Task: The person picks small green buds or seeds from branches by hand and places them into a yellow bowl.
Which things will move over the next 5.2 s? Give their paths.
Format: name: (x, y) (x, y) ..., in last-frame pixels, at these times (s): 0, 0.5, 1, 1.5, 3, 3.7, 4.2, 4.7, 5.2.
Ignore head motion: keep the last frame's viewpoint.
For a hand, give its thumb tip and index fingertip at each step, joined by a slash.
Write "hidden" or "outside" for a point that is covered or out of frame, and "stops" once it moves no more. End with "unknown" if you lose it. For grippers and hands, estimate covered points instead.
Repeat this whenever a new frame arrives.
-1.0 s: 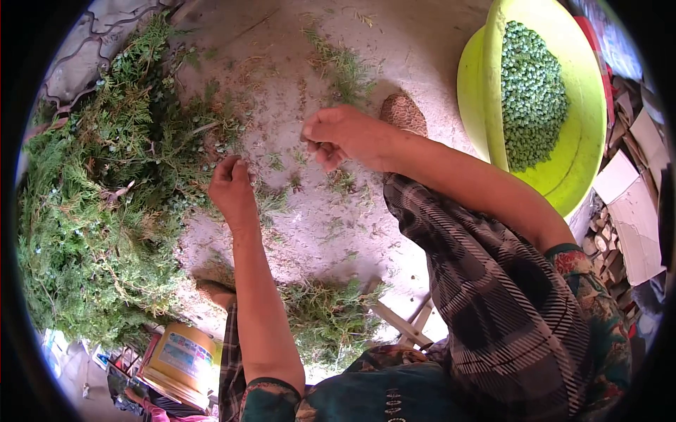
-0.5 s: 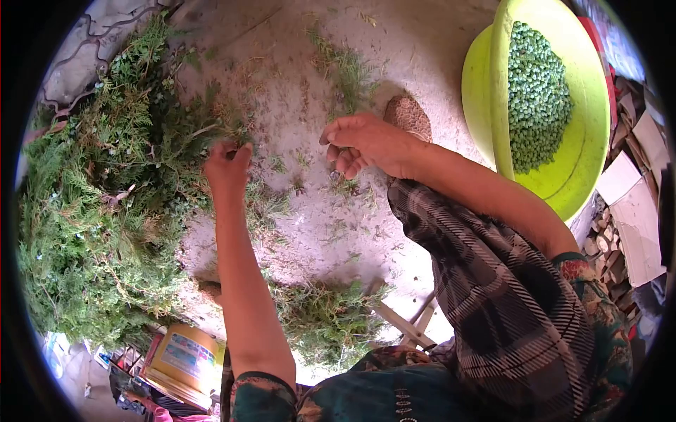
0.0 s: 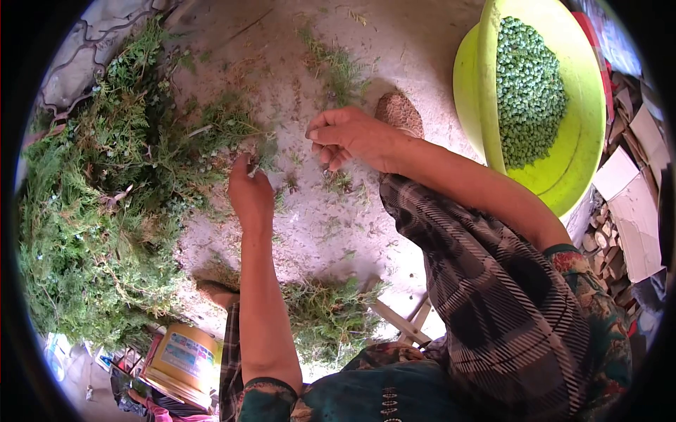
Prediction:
green conifer sprig with buds: (220, 135) (228, 125) (191, 141) (211, 150) (199, 152) (210, 142) (213, 138) (219, 132) (214, 138)
handful of green buds: hidden hidden hidden hidden hidden hidden hidden (284, 129) (316, 118)
left hand: (258, 166)/(250, 154) (243, 140)/(245, 126) (143, 167)/(147, 161) (165, 162)/(173, 154) (232, 147)/(236, 141) (223, 133)/(231, 138) (220, 133)/(233, 142) (228, 131)/(246, 135) (215, 141)/(228, 134)
right hand: (313, 134)/(311, 140) (322, 155)/(328, 145) (320, 141)/(317, 145) (264, 134)/(271, 136) (239, 139)/(272, 165) (267, 150)/(279, 168) (275, 138)/(274, 155) (261, 143)/(272, 153) (309, 87)/(289, 119)

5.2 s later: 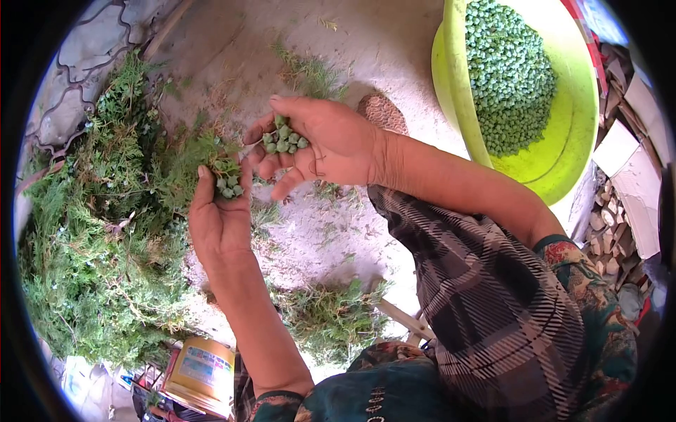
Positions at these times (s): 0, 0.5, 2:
green conifer sprig with buds: (199, 166) (213, 171) (228, 150)
handful of green buds: (283, 138) (320, 84) hidden
left hand: (201, 168)/(212, 158) (216, 169)/(227, 161) (238, 155)/(265, 138)
right hand: (272, 109)/(259, 142) (316, 46)/(291, 77) (288, 176)/(273, 163)

